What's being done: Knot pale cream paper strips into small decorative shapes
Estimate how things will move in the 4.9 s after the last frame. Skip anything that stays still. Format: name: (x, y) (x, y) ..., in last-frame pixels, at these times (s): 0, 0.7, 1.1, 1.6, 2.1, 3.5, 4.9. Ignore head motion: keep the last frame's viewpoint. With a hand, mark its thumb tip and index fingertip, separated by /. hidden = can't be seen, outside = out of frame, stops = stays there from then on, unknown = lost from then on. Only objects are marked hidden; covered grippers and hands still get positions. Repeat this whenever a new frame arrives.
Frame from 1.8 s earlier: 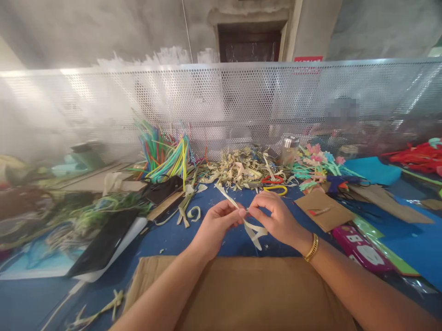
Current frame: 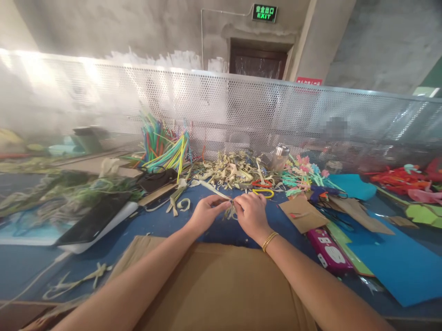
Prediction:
right hand: (236, 203)/(235, 208) (233, 205)/(235, 218) (240, 198)/(236, 202) (232, 204)/(230, 206) (235, 204)/(234, 201) (232, 205)/(232, 207) (233, 203)/(233, 208)

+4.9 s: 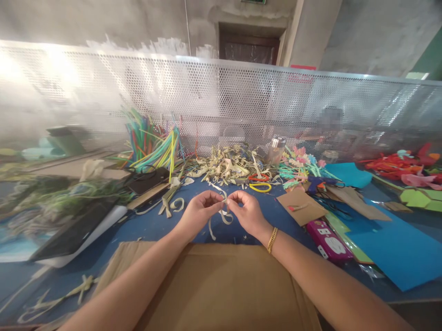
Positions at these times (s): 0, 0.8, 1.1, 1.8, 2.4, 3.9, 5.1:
pale cream paper strip: (225, 203) (224, 204) (224, 205) (225, 205) (226, 205) (216, 204) (225, 198)
left hand: (227, 203)/(223, 202) (225, 205)/(222, 203) (227, 205)/(222, 205) (226, 203)/(223, 204) (226, 203)/(225, 203) (217, 203)/(219, 203) (226, 202)/(221, 203)

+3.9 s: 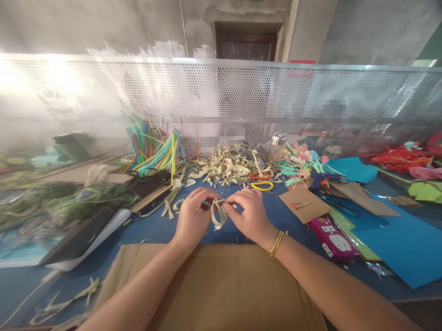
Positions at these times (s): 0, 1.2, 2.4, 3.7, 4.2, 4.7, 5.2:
pale cream paper strip: (217, 204) (226, 198) (225, 199) (225, 199) (225, 198) stops
left hand: (217, 203)/(220, 203) (226, 202)/(222, 204) (225, 201)/(222, 204) (224, 200)/(221, 205) (228, 203)/(225, 207) (224, 201)/(220, 204) (221, 199)/(217, 203)
right hand: (223, 205)/(226, 210) (233, 199)/(232, 202) (233, 201)/(232, 205) (229, 201)/(230, 203) (229, 200)/(230, 203) (228, 204)/(229, 207) (225, 208)/(228, 212)

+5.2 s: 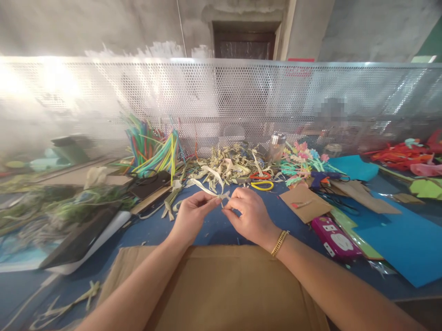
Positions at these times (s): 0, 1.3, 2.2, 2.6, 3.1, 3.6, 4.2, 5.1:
pale cream paper strip: (222, 197) (223, 199) (223, 202) (222, 203) (225, 202) (224, 206) (223, 210) (223, 205)
left hand: (221, 199)/(217, 204) (221, 205)/(222, 199) (222, 203)/(220, 207) (222, 205)/(220, 208) (226, 209)/(223, 206) (223, 210)/(221, 213) (222, 211)/(219, 220) (222, 205)/(221, 209)

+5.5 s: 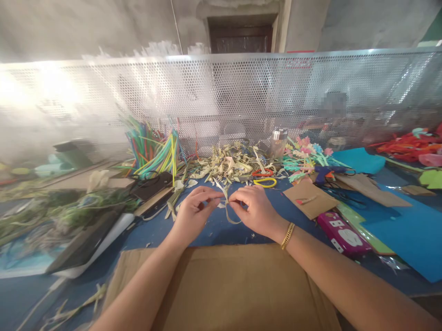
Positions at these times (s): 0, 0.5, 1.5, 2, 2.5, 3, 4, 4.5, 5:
pale cream paper strip: (227, 201) (226, 204) (226, 202) (229, 204) (227, 200) (227, 201) (224, 199) (212, 190) (222, 200)
left hand: (221, 201)/(226, 198) (224, 205)/(224, 205) (228, 207)/(224, 203) (232, 207)/(228, 205) (228, 204)/(225, 201) (226, 208)/(230, 213) (225, 200)/(225, 202) (215, 192)/(212, 192) (225, 203)/(221, 199)
right hand: (231, 204)/(231, 208) (231, 203)/(231, 207) (229, 203)/(231, 202) (233, 200)/(230, 202) (231, 204)/(234, 209) (232, 210)/(236, 214) (230, 203)/(231, 205) (230, 207)/(232, 207) (231, 198)/(229, 194)

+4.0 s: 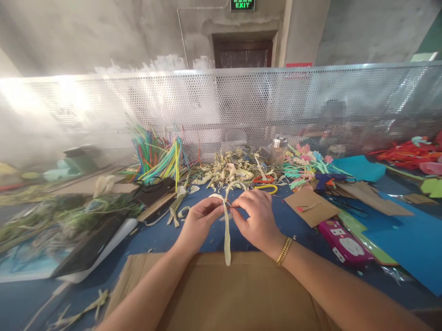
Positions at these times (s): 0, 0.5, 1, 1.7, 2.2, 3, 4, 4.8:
pale cream paper strip: (226, 205) (215, 197) (224, 206) stops
left hand: (227, 207)/(227, 208) (217, 198)/(215, 198) (227, 210)/(223, 205) stops
right hand: (232, 209)/(233, 211) (231, 213)/(234, 213) (233, 204)/(230, 200) (233, 208)/(235, 215) (231, 210)/(234, 219) (227, 216)/(230, 220) (227, 214)/(226, 219) (231, 211)/(230, 209)

